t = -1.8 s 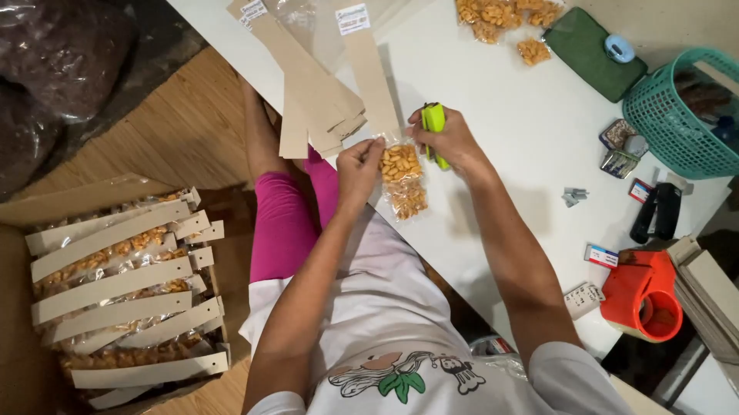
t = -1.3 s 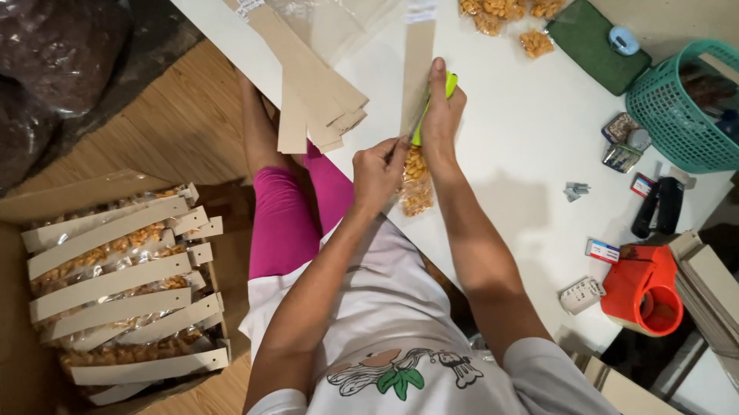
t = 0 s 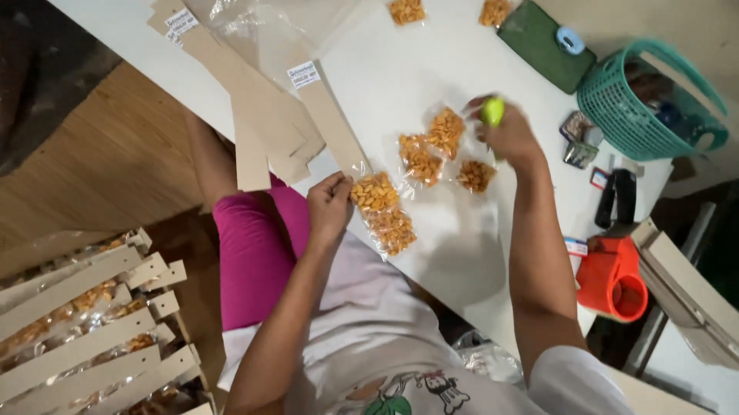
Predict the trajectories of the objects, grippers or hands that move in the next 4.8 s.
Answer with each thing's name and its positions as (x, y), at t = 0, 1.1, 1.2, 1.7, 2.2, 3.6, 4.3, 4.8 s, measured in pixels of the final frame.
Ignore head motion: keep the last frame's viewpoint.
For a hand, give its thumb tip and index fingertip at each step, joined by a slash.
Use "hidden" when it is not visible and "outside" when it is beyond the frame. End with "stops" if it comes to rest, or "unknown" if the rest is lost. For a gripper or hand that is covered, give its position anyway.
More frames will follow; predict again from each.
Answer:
lime green stapler: (492, 115) (437, 153) (439, 146) (413, 143) (495, 165) (419, 142) (460, 166) (399, 205)
labelled cardboard strip: (341, 141) (368, 138) (384, 138) (388, 142) (353, 151) (396, 155) (364, 166) (376, 159)
small clear snack packet: (475, 175) (475, 175) (475, 175) (475, 175) (470, 177) (407, 200) (382, 195) hidden
small clear snack packet: hidden (431, 196) (431, 196) (431, 196) (431, 196) hidden (438, 175) (384, 178)
left hand: (348, 183)/(353, 179) (366, 175)/(373, 174) (378, 179)/(385, 179) (380, 181)/(386, 183) (347, 168)/(352, 167) (389, 176)/(392, 167) (354, 172)/(358, 168) (370, 160)/(374, 161)
right hand: (476, 123)/(471, 100) (422, 132)/(414, 142) (454, 104)/(427, 128) (412, 103)/(391, 112) (471, 174)/(484, 174) (424, 96)/(414, 126) (439, 183)/(450, 171) (391, 190)/(394, 188)

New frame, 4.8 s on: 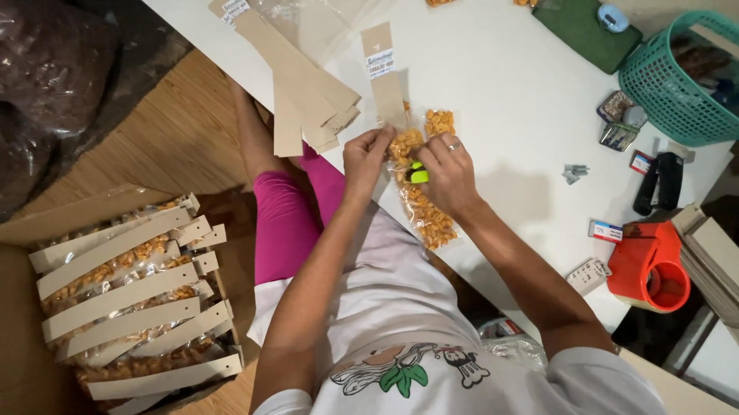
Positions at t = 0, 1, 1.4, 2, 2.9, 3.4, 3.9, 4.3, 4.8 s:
lime green stapler: (418, 173) (431, 102) (471, 121) (465, 134) (468, 207) (451, 165) (437, 138) (451, 97) (412, 102)
labelled cardboard strip: (398, 129) (415, 135) (397, 148) (395, 153) (392, 153) (393, 152) (404, 151) (422, 153) (408, 158)
small clear snack packet: (405, 146) (419, 160) (400, 161) hidden hidden hidden hidden hidden hidden
small clear snack packet: (439, 123) (447, 137) (451, 142) (427, 134) (443, 232) (417, 189) (405, 153) (423, 156) (408, 162)
left hand: (393, 128)/(397, 132) (403, 140)/(412, 136) (377, 139)/(378, 137) (374, 144)/(377, 138) (370, 145)/(375, 140) (374, 142)/(376, 136) (386, 134)/(390, 134) (406, 136)/(405, 130) (387, 150)/(390, 140)
right hand: (411, 159)/(414, 156) (429, 55)/(409, 78) (453, 140)/(463, 129) (433, 127)/(443, 127) (448, 235)/(442, 209) (430, 185)/(430, 167) (409, 144)/(416, 135) (461, 50)/(435, 77) (404, 57)/(397, 82)

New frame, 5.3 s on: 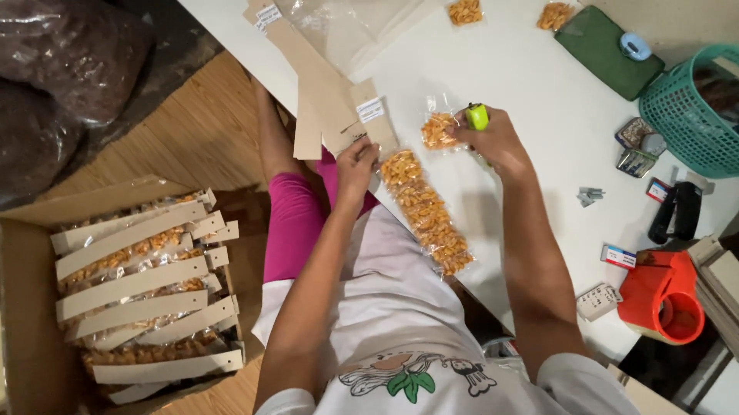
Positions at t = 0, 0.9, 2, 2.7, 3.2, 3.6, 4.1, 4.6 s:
lime green stapler: (477, 121) (441, 107) (483, 85) (449, 117) (474, 90) (454, 94) (546, 163) (505, 176)
labelled cardboard strip: (401, 173) (424, 179) (427, 200) (428, 184) (439, 187) (441, 191) (297, 158) (127, 267)
small clear snack packet: (439, 129) (425, 163) (410, 161) hidden hidden hidden hidden hidden
small clear snack packet: (464, 12) (464, 12) (468, 97) (416, 149) (435, 150) (432, 157) hidden hidden
left hand: (376, 146)/(377, 139) (407, 146)/(417, 149) (392, 147)/(393, 148) (393, 136)/(399, 129) (423, 129)/(428, 129) (425, 132)/(429, 144) (184, 224)/(194, 210) (278, 240)/(266, 216)
right hand: (451, 133)/(457, 120) (450, 56)/(447, 96) (470, 91)/(486, 74) (420, 135)/(428, 99) (495, 45)/(468, 72) (459, 46)/(452, 77) (559, 132)/(551, 139) (501, 142)/(494, 159)

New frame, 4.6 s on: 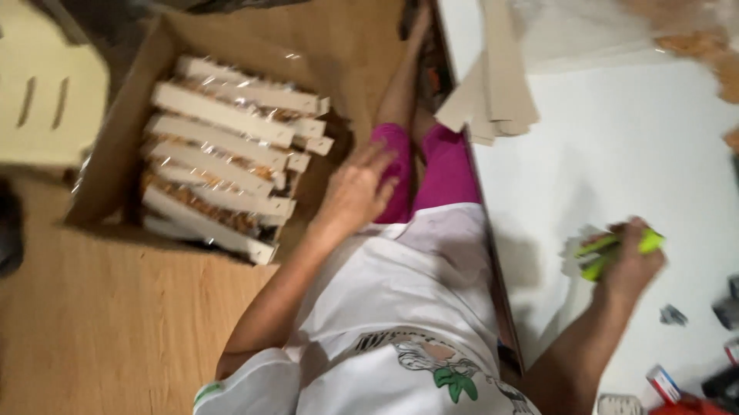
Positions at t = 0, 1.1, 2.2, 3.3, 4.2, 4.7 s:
lime green stapler: (617, 250) outside (591, 37) (600, 132) (615, 216) (669, 213)
labelled cardboard strip: hidden (492, 50) (496, 50) (414, 72) (606, 101) (646, 111)
small clear snack packet: hidden hidden hidden (563, 117) (557, 217) (570, 219)
large clear plastic bag of snack packets: (612, 29) (612, 29) outside (620, 15) (620, 15) hidden
left hand: (393, 180)/(396, 153) (503, 106)/(474, 69) (490, 105)/(478, 69) (416, 168)/(410, 158) (561, 193)/(554, 178) (576, 196)/(560, 212)
right hand: (636, 219)/(615, 229) outside (586, 59)/(589, 41) (572, 131)/(589, 126) (583, 190)/(604, 185) (731, 185)/(685, 185)

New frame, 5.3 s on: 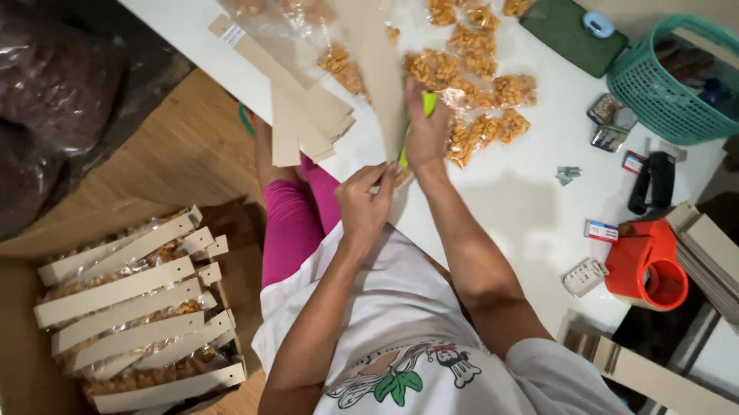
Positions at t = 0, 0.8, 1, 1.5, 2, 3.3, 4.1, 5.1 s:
lime green stapler: (417, 127) (448, 167) (429, 171) (430, 167) (415, 135) (427, 165) (432, 132) (424, 143)
labelled cardboard strip: (387, 75) (344, 98) (336, 88) (332, 86) (400, 84) (357, 99) (416, 90) (372, 103)
small clear snack packet: (401, 176) (388, 196) hidden hidden hidden hidden hidden hidden
small clear snack packet: (460, 150) (411, 186) (388, 186) (387, 186) (396, 191) hidden hidden hidden
small clear snack packet: hidden (469, 148) (469, 148) (469, 148) (469, 148) (392, 182) (412, 190) hidden
small clear snack packet: hidden (437, 125) (437, 125) (437, 125) (437, 125) (437, 125) hidden (398, 176)
left hand: (392, 168)/(394, 167) (372, 173)/(371, 163) (367, 171)/(374, 164) (371, 170)/(377, 173) (387, 174)/(393, 183) (375, 163)/(380, 162) (406, 168)/(414, 175) (386, 158)/(388, 156)
right hand: (410, 84)/(403, 105) (417, 180)/(424, 165) (399, 177)/(408, 165) (399, 179)/(405, 166) (416, 89)/(402, 96) (400, 171)/(407, 167) (435, 90)/(446, 94) (396, 150)/(402, 144)

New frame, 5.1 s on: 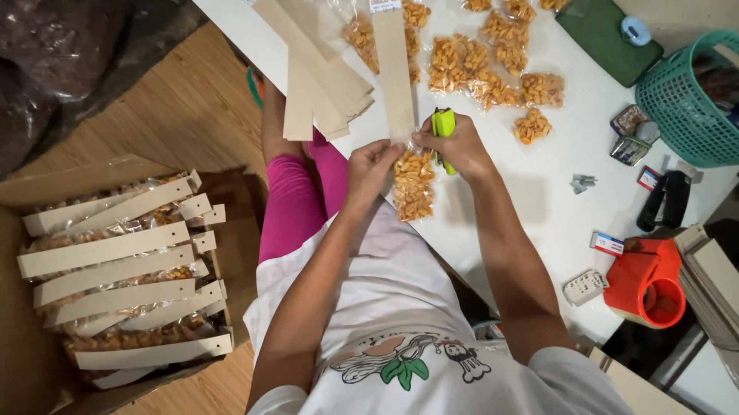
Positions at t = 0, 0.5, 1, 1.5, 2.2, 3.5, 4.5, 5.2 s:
lime green stapler: (445, 135) (452, 112) (454, 115) (486, 151) (460, 108) (507, 96) (451, 131) (452, 107)
labelled cardboard strip: (396, 86) (415, 90) (420, 90) (387, 96) (424, 102) (388, 124) (403, 114) (431, 118)
small clear snack packet: (532, 126) (532, 126) (532, 126) (447, 156) (427, 162) (410, 168) hidden hidden
small clear snack packet: hidden hidden hidden hidden hidden (478, 105) (417, 163) (431, 168)
left hand: (404, 146)/(405, 144) (410, 149)/(396, 175) (410, 149)/(412, 163) (386, 146)/(389, 139) (411, 147)/(417, 146) (385, 146)/(387, 142) (399, 140)/(406, 141) (418, 148)/(427, 143)
right hand: (415, 139)/(421, 133) (460, 69)/(436, 96) (451, 75)/(440, 94) (456, 156)/(458, 146) (475, 63)/(450, 86) (494, 96)/(517, 80) (423, 139)/(427, 125) (460, 63)/(439, 83)

